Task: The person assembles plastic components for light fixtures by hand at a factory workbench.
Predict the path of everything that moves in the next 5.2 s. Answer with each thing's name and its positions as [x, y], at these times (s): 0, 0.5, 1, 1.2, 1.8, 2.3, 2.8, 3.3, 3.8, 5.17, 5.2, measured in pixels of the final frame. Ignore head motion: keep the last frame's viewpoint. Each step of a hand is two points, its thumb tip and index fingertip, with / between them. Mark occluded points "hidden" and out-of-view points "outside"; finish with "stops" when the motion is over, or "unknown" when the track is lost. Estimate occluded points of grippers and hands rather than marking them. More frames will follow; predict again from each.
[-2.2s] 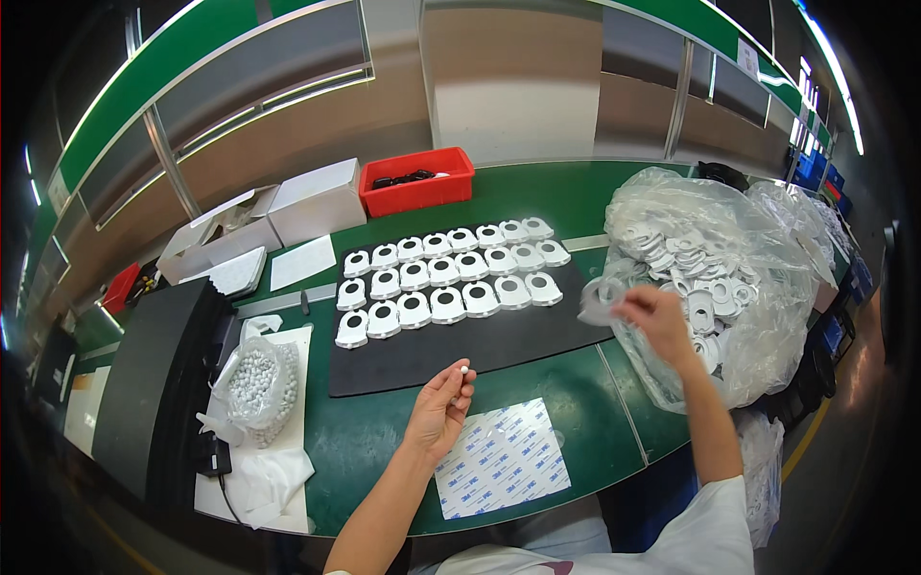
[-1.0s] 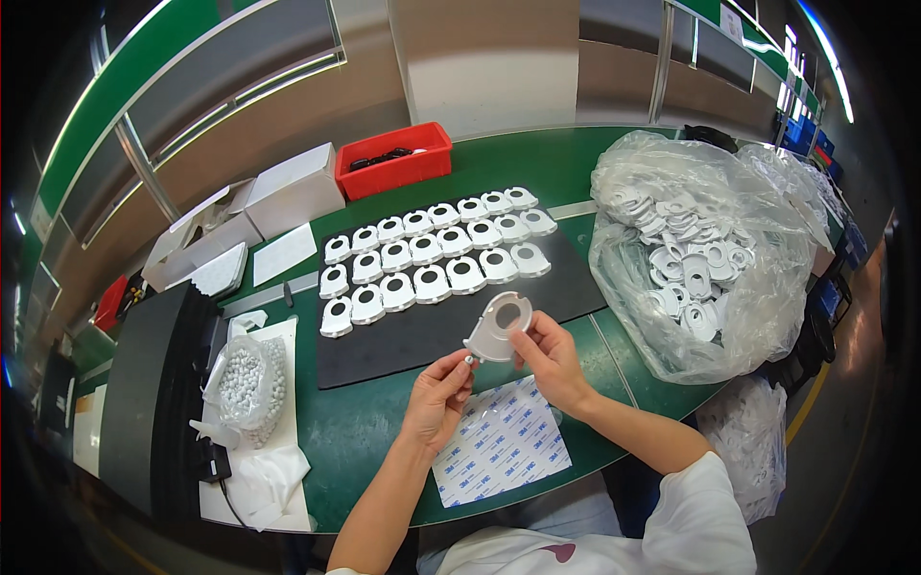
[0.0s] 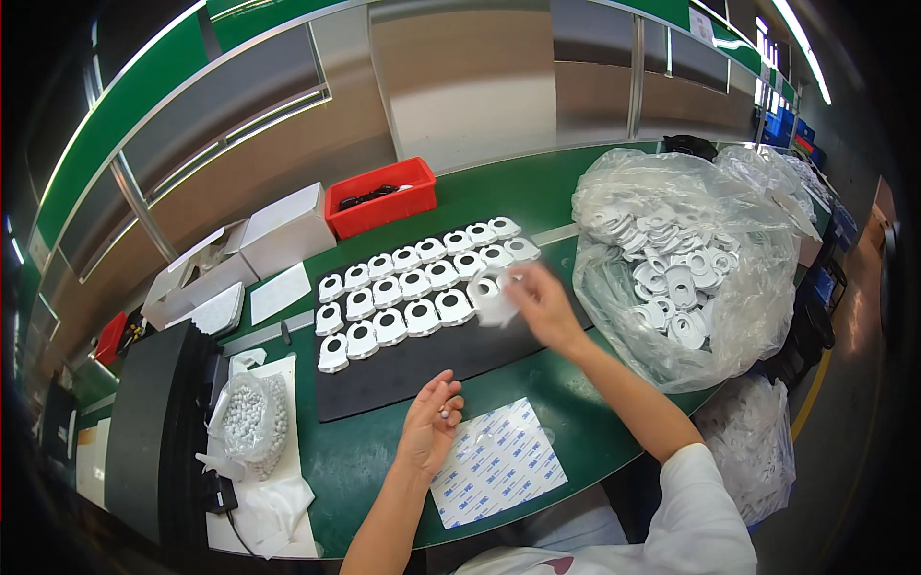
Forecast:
white plastic plate with round hole: [494, 299] [540, 278] stops
white plastic plate with round hole: hidden hidden hidden hidden [691, 279] [521, 365] [482, 419] [490, 400] [469, 351] [326, 393] [326, 393]
few small white plastic caps: [445, 414] [456, 421] [470, 421] [476, 421] [461, 386] [425, 384] [422, 379] [428, 379] [441, 387] hidden hidden
left hand: [447, 389]/[450, 376] [458, 395]/[459, 381] [461, 386]/[472, 395] [469, 388]/[478, 385] [456, 390]/[463, 380] [420, 388]/[428, 377] [416, 382]/[421, 373] [424, 383]/[430, 373] [437, 392]/[436, 386] [379, 393]/[388, 393] [379, 392]/[390, 394]
right hand: [513, 290]/[513, 284] [565, 264]/[569, 266] [677, 271]/[692, 255] [703, 286]/[719, 269] [686, 278]/[690, 275] [513, 381]/[512, 370] [481, 421]/[482, 415] [484, 411]/[481, 404] [468, 361]/[465, 366] [351, 364]/[353, 350] [377, 348]/[377, 334]

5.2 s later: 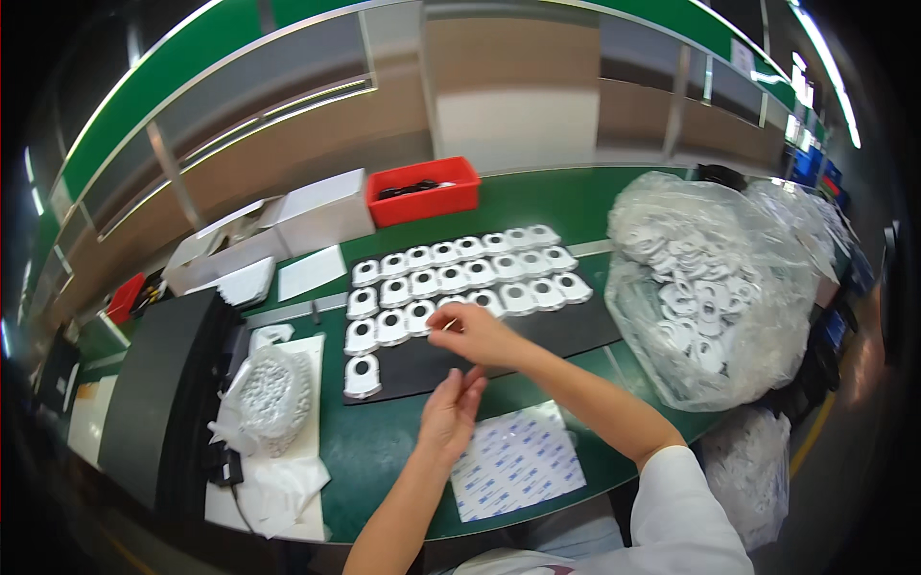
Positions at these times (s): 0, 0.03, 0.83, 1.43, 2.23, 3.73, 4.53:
white plastic plate with round hole: hidden hidden [694, 335] [522, 418] [523, 348] [407, 371] [407, 371]
few small white plastic caps: hidden hidden [514, 370] [496, 368] [518, 372] hidden hidden
left hand: [459, 372]/[467, 374] [460, 371]/[469, 374] [508, 372]/[512, 362] [490, 370]/[493, 364] [513, 376]/[514, 369] [459, 366]/[474, 406] [613, 365]/[625, 390]
right hand: [434, 342]/[434, 328] [462, 329]/[461, 316] [707, 339]/[712, 326] [550, 419]/[549, 411] [560, 357]/[556, 356] [428, 353]/[428, 341] [760, 293]/[776, 276]

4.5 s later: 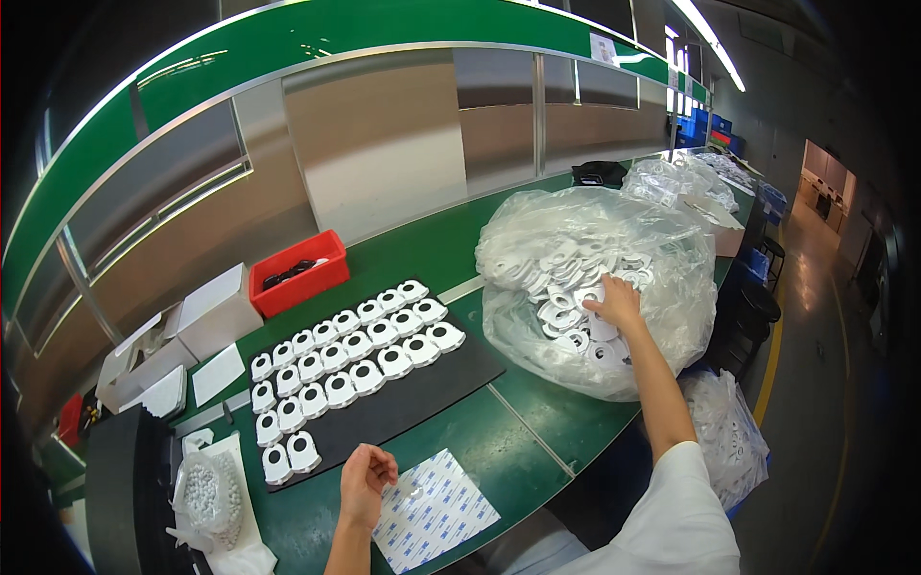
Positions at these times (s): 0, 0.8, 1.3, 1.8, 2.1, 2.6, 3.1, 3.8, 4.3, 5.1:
large clear bag of white plates: [597, 290] [618, 260] [633, 250] [627, 232] [626, 238] [666, 218] [635, 251] [639, 217] [637, 221] [627, 235]
left hand: [360, 445]/[383, 462] [567, 286]/[538, 269] [533, 241]/[503, 257] [653, 303]/[641, 263] [650, 305]/[635, 264] [656, 330]/[635, 278] [646, 321]/[611, 276] [642, 286]/[597, 255] [640, 285]/[598, 253] [531, 213]/[519, 205]
right hand: [586, 303]/[606, 275] [569, 241]/[556, 226] [647, 286]/[626, 257] [601, 171]/[602, 160] [619, 187]/[623, 184] [670, 100]/[669, 105] [688, 204]/[703, 203] [663, 150]/[659, 150] [688, 158]/[677, 158] [696, 285]/[701, 248]

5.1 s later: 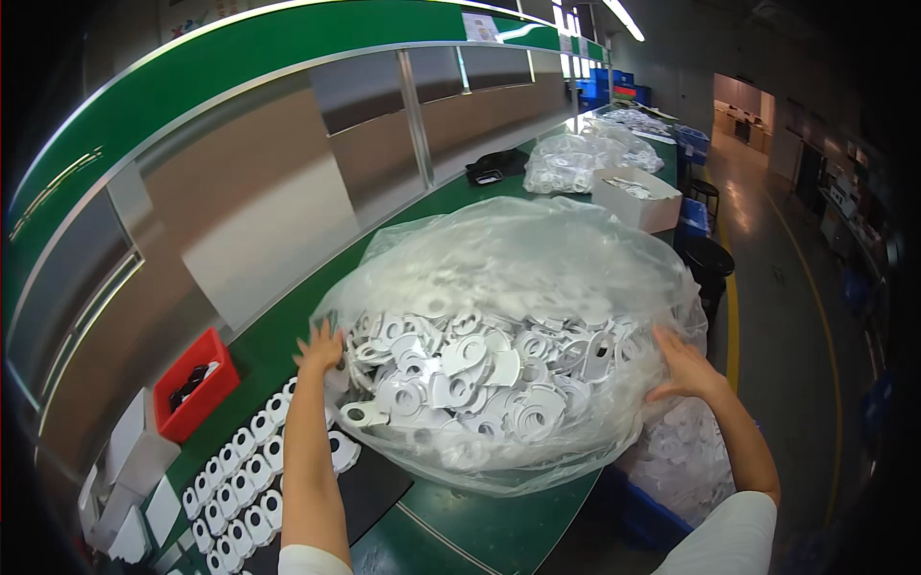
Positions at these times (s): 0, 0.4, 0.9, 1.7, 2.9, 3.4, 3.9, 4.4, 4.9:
large clear bag of white plates: [507, 348] [499, 341] [481, 385] [481, 432] [367, 516] stops
left hand: [342, 328]/[327, 315] [378, 307]/[390, 308] [336, 408]/[320, 381] [331, 517]/[357, 496] unknown
right hand: [651, 405]/[658, 325] [568, 397]/[573, 321] [590, 456]/[580, 406] outside unknown

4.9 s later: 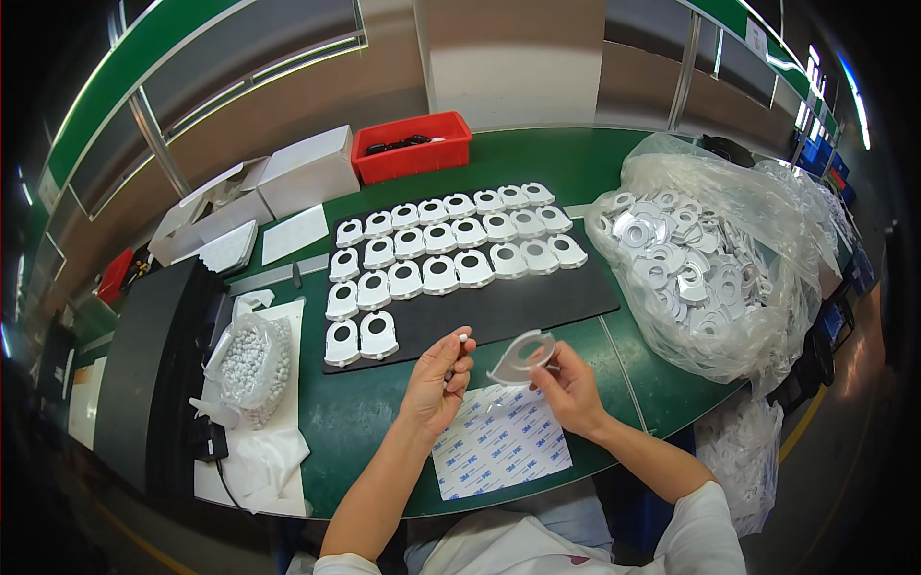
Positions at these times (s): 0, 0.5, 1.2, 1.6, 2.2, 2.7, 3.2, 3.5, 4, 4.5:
white plastic plate with round hole: [521, 358] [495, 309] [488, 315] [421, 320] [416, 329] stops
white plastic plate with round hole: hidden hidden hidden hidden hidden [682, 269] [532, 337] [511, 373] [502, 406] [522, 313]
handful of small white plastic caps: [450, 371] [456, 374] [457, 382] [433, 384] [462, 379] [461, 379] [451, 373] [445, 366] [449, 366] [468, 376]
left hand: [452, 337]/[466, 330] [468, 345]/[472, 332] [471, 352]/[475, 351] [428, 352]/[448, 349] [452, 344]/[465, 353] [461, 343]/[472, 329] [452, 341]/[461, 334] [449, 338]/[453, 327] [456, 339]/[458, 327] [477, 346]/[481, 338]
right hand: [530, 374]/[529, 363] [508, 322]/[506, 317] [502, 330]/[498, 322] [421, 321]/[428, 299] [629, 249]/[628, 235] [685, 270]/[693, 263] [566, 344]/[562, 333] [529, 388]/[526, 376] [521, 406]/[520, 396] [539, 329]/[536, 325]

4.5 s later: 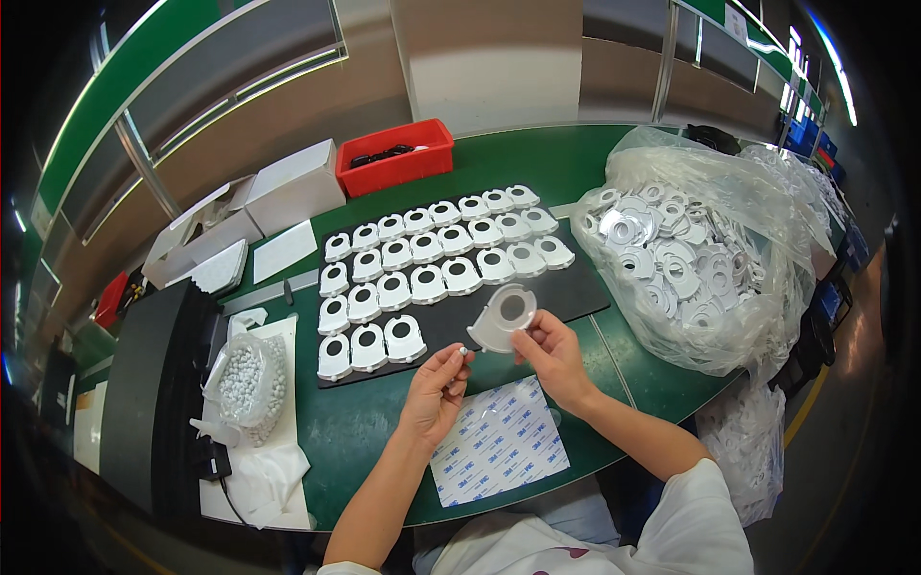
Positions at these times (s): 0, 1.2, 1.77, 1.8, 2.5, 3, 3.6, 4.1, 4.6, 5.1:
white plastic plate with round hole: [502, 319] [438, 326] stops
white plastic plate with round hole: hidden hidden [658, 262] [657, 262] [509, 372] [485, 413] [494, 322] [489, 328] [480, 320] [492, 320]
handful of small white plastic caps: [448, 385] [420, 387] [451, 391] [451, 391] [440, 379] [431, 378] [444, 378] [451, 390] [426, 379] [449, 387]
left hand: [455, 356]/[459, 347] [422, 360]/[428, 354] [448, 354]/[460, 348] [448, 355]/[458, 346] [442, 354]/[452, 340] [433, 351]/[439, 340] [464, 363]/[465, 356] [471, 367]/[467, 373] [418, 354]/[434, 346] [440, 352]/[455, 362]
right hand: [513, 337]/[512, 332] [450, 324]/[456, 312] [662, 274]/[658, 250] [662, 274]/[659, 249] [528, 386]/[525, 374] [505, 415]/[504, 408] [511, 336]/[510, 331] [505, 341]/[504, 336] [496, 312]/[500, 299] [680, 265]/[690, 246]

